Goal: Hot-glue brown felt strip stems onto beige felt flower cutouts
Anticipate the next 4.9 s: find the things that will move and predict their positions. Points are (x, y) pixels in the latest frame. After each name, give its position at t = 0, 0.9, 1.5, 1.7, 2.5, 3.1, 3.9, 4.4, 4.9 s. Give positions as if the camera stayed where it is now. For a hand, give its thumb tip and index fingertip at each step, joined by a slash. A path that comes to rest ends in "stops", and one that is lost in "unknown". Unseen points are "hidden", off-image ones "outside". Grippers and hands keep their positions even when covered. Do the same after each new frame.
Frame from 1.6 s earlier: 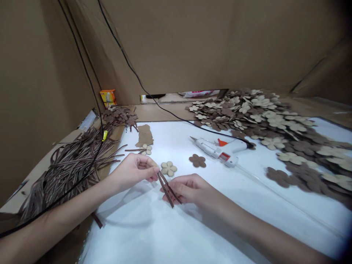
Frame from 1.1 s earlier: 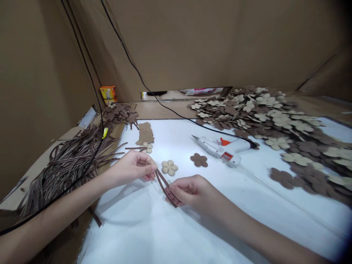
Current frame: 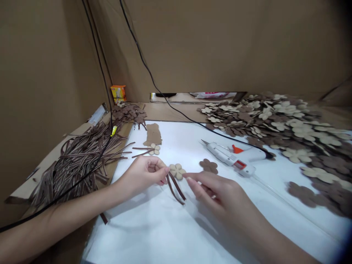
folded brown felt strip: (175, 188) (185, 193) (187, 199) (182, 188) (188, 192) (173, 195) (188, 204) (184, 201) (185, 212)
left hand: (173, 169)/(168, 176) (179, 174)/(173, 184) (182, 180)/(173, 191) (181, 180)/(173, 190) (180, 179)/(171, 189) (172, 190)/(167, 203) (183, 183)/(175, 192) (181, 183)/(175, 197) (191, 200)/(180, 205)
right hand: (186, 181)/(183, 190) (177, 181)/(180, 195) (177, 188)/(180, 201) (180, 186)/(183, 201) (181, 193)/(178, 188) (189, 201)/(176, 198) (177, 189)/(181, 198) (185, 186)/(181, 190) (192, 191)/(184, 195)

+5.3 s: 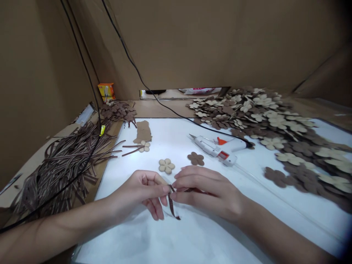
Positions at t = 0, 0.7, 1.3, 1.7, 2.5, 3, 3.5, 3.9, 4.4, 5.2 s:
folded brown felt strip: (172, 199) (171, 201) (168, 193) (169, 190) (167, 194) (172, 192) (168, 185) (162, 185) (163, 183) (171, 187)
left hand: (172, 187)/(167, 195) (172, 186)/(169, 194) (162, 173)/(164, 186) (165, 174)/(159, 186) (166, 169)/(162, 178) (165, 170)/(162, 179) (163, 166)/(160, 172) (162, 165)/(158, 171) (161, 165)/(158, 170) (167, 171)/(165, 178)
right hand: (182, 195)/(174, 195) (179, 202)/(167, 198) (200, 203)/(170, 177) (202, 203)/(183, 167) (167, 180)/(166, 183) (166, 181)/(167, 189) (164, 182)/(168, 192) (160, 191)/(163, 194) (162, 189)/(167, 197) (163, 177)/(165, 189)

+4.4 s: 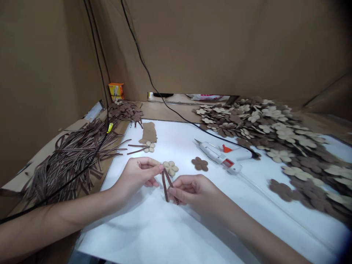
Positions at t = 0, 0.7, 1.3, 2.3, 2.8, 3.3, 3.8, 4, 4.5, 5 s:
folded brown felt strip: (167, 183) (176, 188) (183, 177) (193, 184) (186, 185) (181, 182) (183, 179) stops
left hand: (167, 165)/(163, 170) (173, 172)/(169, 179) (182, 168)/(173, 177) (189, 167)/(177, 175) (177, 166)/(167, 172) (165, 168)/(161, 173) (169, 164)/(165, 170) (169, 164)/(164, 169) (167, 165)/(164, 169) (166, 165)/(163, 169)
right hand: (167, 189)/(170, 197) (169, 177)/(169, 189) (179, 170)/(182, 186) (181, 169)/(185, 184) (178, 169)/(184, 182) (177, 171)/(181, 186) (181, 170)/(185, 184) (182, 170)/(186, 184) (185, 176)/(185, 183) (184, 174)/(190, 179)

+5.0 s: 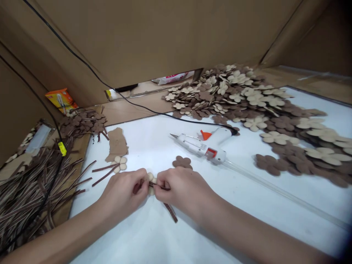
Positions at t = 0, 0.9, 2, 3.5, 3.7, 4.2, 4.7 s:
folded brown felt strip: (164, 195) (162, 193) (165, 189) (155, 193) (153, 192) (160, 181) (162, 188)
left hand: (143, 183)/(140, 191) (144, 182)/(139, 191) (143, 178)/(137, 188) (149, 182)/(140, 175) (148, 181)/(139, 175) (145, 178)/(141, 172) (149, 181)/(142, 176)
right hand: (166, 188)/(173, 196) (168, 185)/(147, 187) (162, 189)/(145, 186) (172, 205)/(146, 208) (173, 199)/(148, 205) (155, 182)/(166, 193) (155, 190)/(169, 198)

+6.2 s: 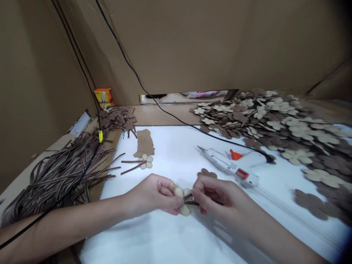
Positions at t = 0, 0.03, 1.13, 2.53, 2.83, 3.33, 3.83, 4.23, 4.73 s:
folded brown felt strip: (193, 200) (193, 200) (193, 195) (193, 193) (193, 194) (193, 193) stops
right hand: (190, 190)/(198, 203) (190, 190)/(198, 202) (192, 189)/(195, 197) (194, 183)/(195, 188) (194, 184)/(194, 188) (194, 182)/(192, 184) (197, 179)/(195, 182) (196, 178)/(194, 180) (195, 176)/(200, 184)

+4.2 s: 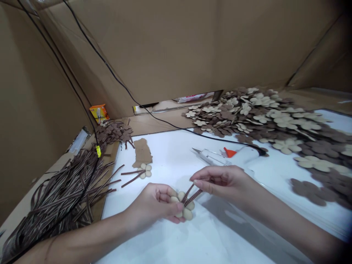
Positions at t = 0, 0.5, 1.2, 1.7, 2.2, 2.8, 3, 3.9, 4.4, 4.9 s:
folded brown felt strip: (191, 194) (192, 194) (190, 191) (194, 196) (192, 202) (194, 197) (192, 195) (199, 203) stops
beige felt flower cutout: (183, 206) (182, 207) (182, 206) (183, 209) (185, 210) (185, 209) (184, 208) (187, 209) (187, 212) (188, 213)
left hand: (189, 206)/(185, 205) (193, 208)/(184, 207) (191, 206)/(181, 208) (191, 210)/(183, 206) (193, 213)/(185, 209) (194, 210)/(185, 210) (192, 206)/(182, 207) (193, 215)/(183, 213) (188, 215)/(181, 216) (193, 222)/(184, 218)
right hand: (192, 181)/(191, 184) (192, 179)/(198, 187) (196, 182)/(193, 179) (191, 189)/(187, 189) (186, 191)/(187, 194) (192, 181)/(187, 176) (195, 188)/(187, 175) (192, 207)/(192, 209) (193, 213)/(191, 213) (193, 213)/(192, 211)

